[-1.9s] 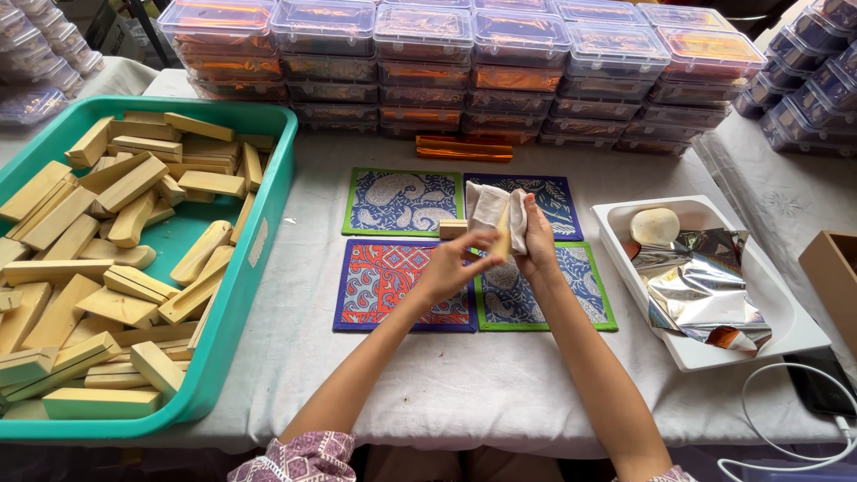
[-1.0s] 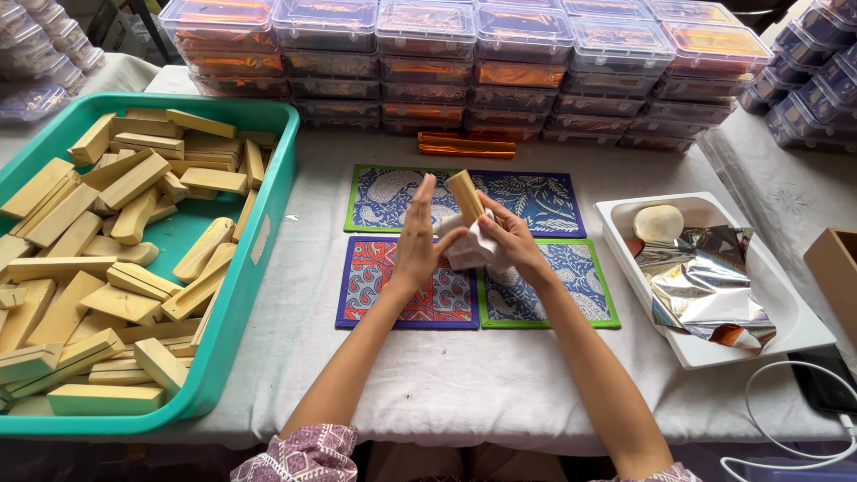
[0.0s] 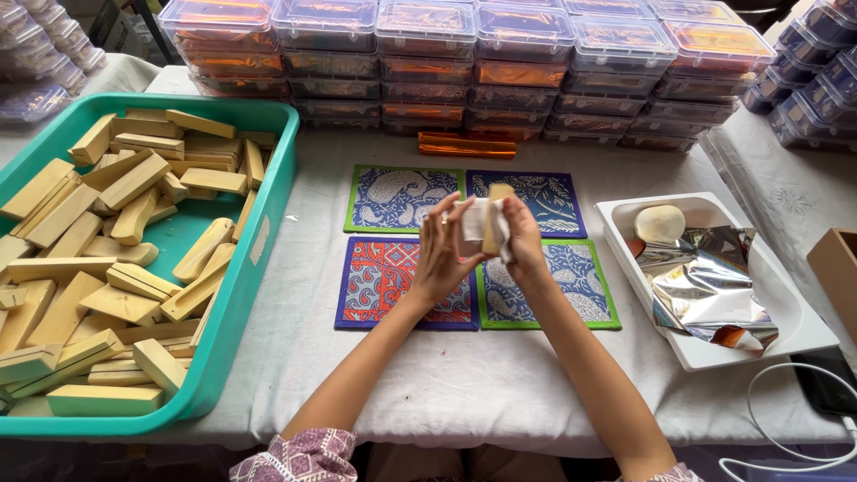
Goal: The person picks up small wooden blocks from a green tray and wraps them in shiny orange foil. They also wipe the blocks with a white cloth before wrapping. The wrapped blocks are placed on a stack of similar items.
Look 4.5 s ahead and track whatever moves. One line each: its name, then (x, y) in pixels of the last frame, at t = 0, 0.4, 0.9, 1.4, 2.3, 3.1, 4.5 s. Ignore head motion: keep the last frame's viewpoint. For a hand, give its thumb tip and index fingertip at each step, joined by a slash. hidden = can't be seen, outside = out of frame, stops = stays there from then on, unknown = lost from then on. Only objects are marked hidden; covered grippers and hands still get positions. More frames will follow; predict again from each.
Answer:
white cloth: (479, 222) (475, 247) (511, 242) (505, 215) (466, 233) (505, 240) (460, 230)
small wooden block: (495, 221) (460, 206) (487, 221) (511, 237) (463, 195) (485, 221) (465, 193)
left hand: (494, 261)/(467, 196) (475, 242)/(431, 178) (483, 232)/(473, 201) (500, 271)/(501, 234) (481, 245)/(428, 180) (474, 229)/(471, 210) (471, 240)/(438, 189)
right hand: (515, 198)/(503, 193) (484, 208)/(472, 197) (528, 193)/(515, 192) (543, 191)/(524, 192) (482, 208)/(476, 191) (517, 191)/(507, 189) (478, 207)/(468, 197)

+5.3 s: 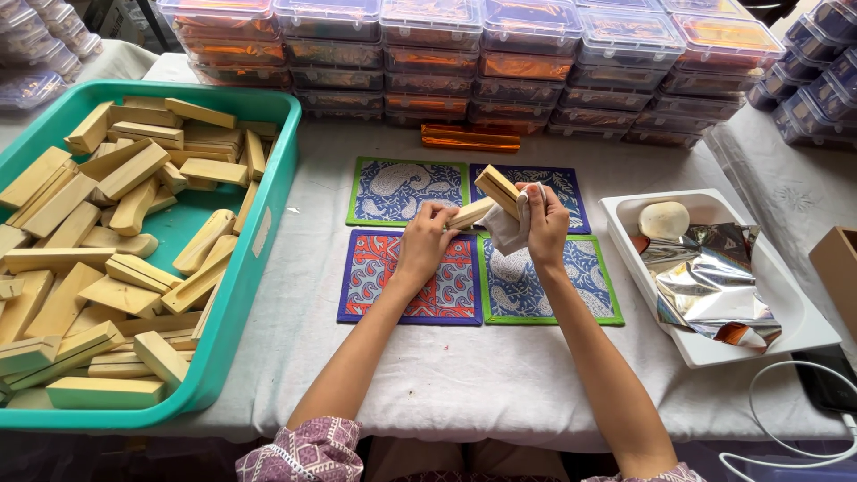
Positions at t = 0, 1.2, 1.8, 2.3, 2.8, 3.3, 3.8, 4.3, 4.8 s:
white cloth: (508, 228) (475, 202) (491, 232) (510, 201) (467, 221) (518, 200) (491, 202) (471, 218) (520, 190)
small wooden block: (498, 190) hidden hidden (479, 221) stops
small wooden block: (470, 214) (497, 211) (474, 206) (523, 239) (469, 197) (522, 239) (506, 258) (455, 191) (520, 236)
left hand: (456, 232)/(454, 210) (499, 245)/(490, 221) (460, 206)/(447, 176) (518, 274)/(511, 236) (478, 227)/(426, 171) (505, 260)/(501, 248) (504, 296)/(508, 235) (484, 241)/(454, 183) (508, 269)/(516, 229)
right hand: (533, 186)/(517, 183) (515, 192)/(513, 184) (496, 202)/(482, 195) (542, 188)/(531, 190) (490, 204)/(480, 196) (546, 187)/(540, 183) (523, 192)/(510, 195) (476, 217)/(477, 200) (541, 190)/(531, 188)

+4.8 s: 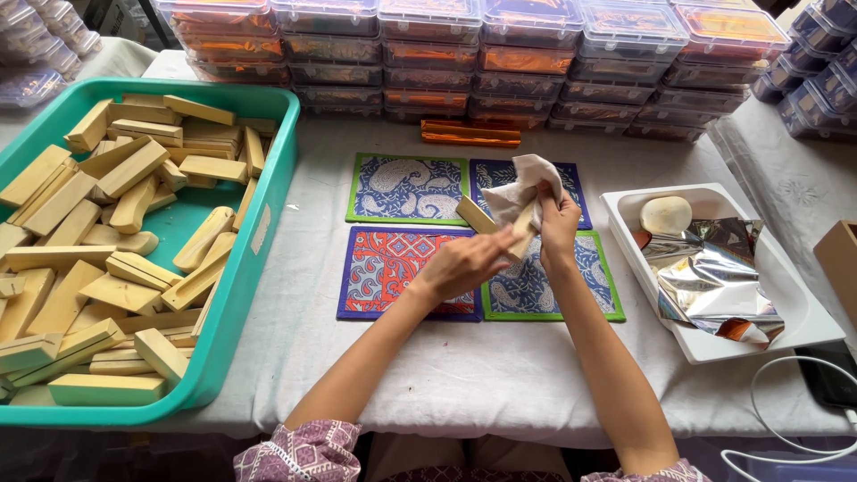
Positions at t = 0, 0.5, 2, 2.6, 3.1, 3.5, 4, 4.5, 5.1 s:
white cloth: (522, 186) (518, 184) (557, 185) (485, 200) (482, 201) (493, 195) (527, 183) (512, 182) (487, 196)
small wooden block: (475, 217) (475, 217) (475, 217) (483, 220) (487, 221) (489, 222) (507, 232) (516, 222) (468, 207)
small wooden block: (522, 232) (512, 225) (497, 227) (509, 264) (494, 256) stops
left hand: (510, 266)/(518, 225) (508, 258)/(492, 199) (479, 238)/(472, 224) (492, 260)/(497, 244) (487, 256)/(469, 241) (483, 235)/(468, 212) (493, 241)/(490, 226) (506, 253)/(507, 223) (482, 232)/(459, 186)
right hand: (543, 185)/(533, 184) (531, 190)/(516, 191) (588, 182)/(573, 183) (495, 221)/(495, 207) (498, 230)/(494, 193) (503, 211)/(506, 203) (547, 182)/(532, 192) (539, 180)/(521, 182) (498, 205)/(489, 193)

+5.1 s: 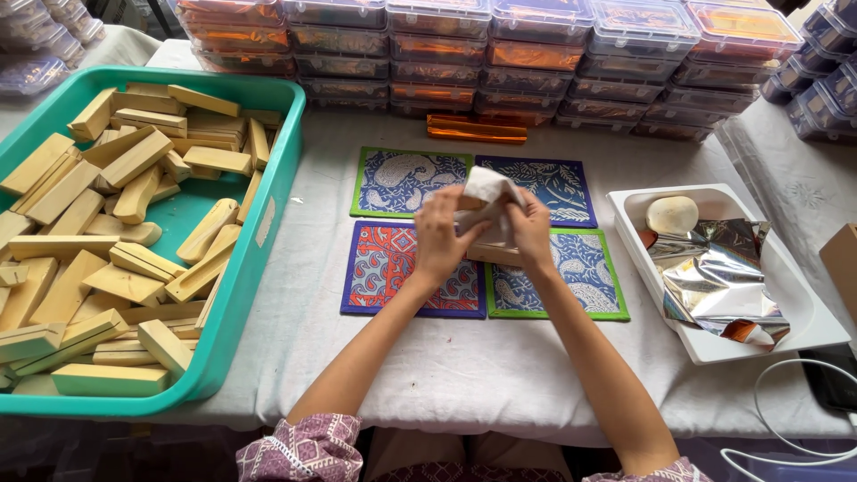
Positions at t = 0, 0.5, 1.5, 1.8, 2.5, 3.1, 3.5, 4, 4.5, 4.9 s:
white cloth: (493, 193) (488, 187) (300, 177) (302, 182) (318, 181) stops
small wooden block: (474, 204) (476, 222) (474, 223) (473, 224) (496, 213) (509, 203) (516, 197) (493, 209) stops
small wooden block: (497, 254) (497, 254) (497, 254) (497, 254) (500, 258) (470, 192) (458, 189) (485, 206) stops
left hand: (487, 229)/(464, 183) (499, 229)/(477, 179) (340, 197)/(320, 169) (366, 186)/(360, 168) (489, 267)/(476, 247) (463, 207)/(459, 210) (461, 205)/(453, 193) (486, 228)/(474, 200) (489, 232)/(476, 204) (491, 233)/(470, 200)
right hand: (504, 202)/(494, 190) (544, 183)/(505, 181) (474, 233)/(483, 210) (481, 227)/(481, 213) (503, 218)/(504, 203) (511, 203)/(506, 188) (529, 190)/(521, 184) (496, 199)/(494, 183) stops

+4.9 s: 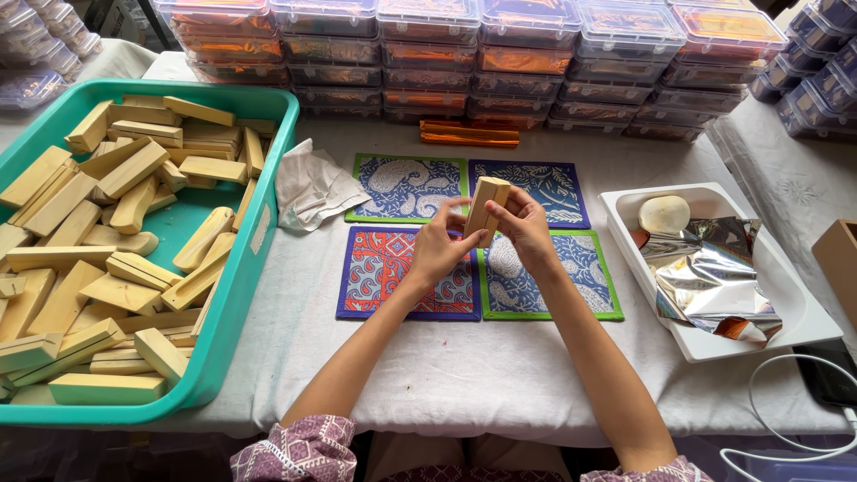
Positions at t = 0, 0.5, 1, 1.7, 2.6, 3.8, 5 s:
small wooden block: (494, 213) (480, 240) (483, 237) (488, 233) (492, 236) (491, 236) hidden
small wooden block: (481, 209) (480, 231) (483, 227) (488, 225) (492, 227) (491, 226) hidden
shiny foil sheet: (707, 273) (707, 273) (707, 273) (707, 273) (707, 273) (735, 242) (501, 185)
left hand: (487, 234)/(466, 202) (468, 249)/(457, 225) (464, 245)/(463, 219) (461, 241)/(471, 214) (473, 240)/(465, 219) (472, 240)/(463, 219) (456, 193)/(450, 188)
right hand: (492, 204)/(494, 187) (495, 248)/(493, 225) (502, 248)/(495, 221) (506, 249)/(500, 221) (658, 165)/(670, 144) (744, 217)/(756, 198) (519, 174)/(544, 144)

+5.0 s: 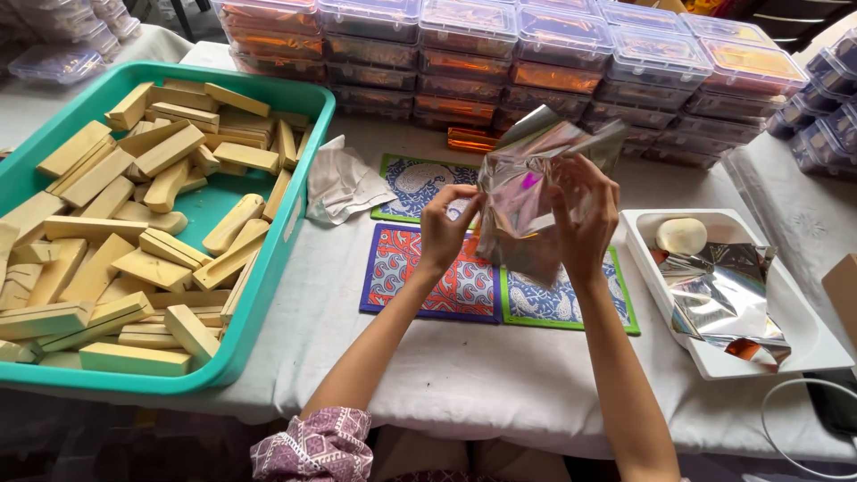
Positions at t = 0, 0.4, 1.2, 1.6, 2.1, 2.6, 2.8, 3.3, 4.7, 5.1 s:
small wooden block: hidden hidden (524, 245) (574, 200) (512, 238) (506, 257) (504, 257) (503, 257) (514, 261) (515, 258)
small wooden block: hidden hidden (524, 237) (579, 191) (516, 229) (507, 248) (505, 248) (504, 248) (514, 252) (516, 249)
shiny foil sheet: (538, 194) (488, 204) (470, 213) (495, 236) (496, 226) stops
left hand: (485, 199)/(478, 194) (431, 195)/(434, 200) (449, 229)/(443, 199) (482, 258)/(483, 234) (472, 274)/(465, 227) (487, 267)/(489, 236) (484, 263)/(487, 236) (484, 260)/(480, 228) (503, 282)/(504, 270) (505, 268)/(499, 262)
right hand: (551, 185)/(577, 159) (564, 200)/(567, 184) (527, 260)/(522, 223) (572, 221)/(595, 198) (529, 250)/(529, 225) (521, 266)/(521, 244) (519, 267)/(518, 243) (519, 265)/(517, 243) (517, 257)/(511, 239) (514, 267)/(508, 239)

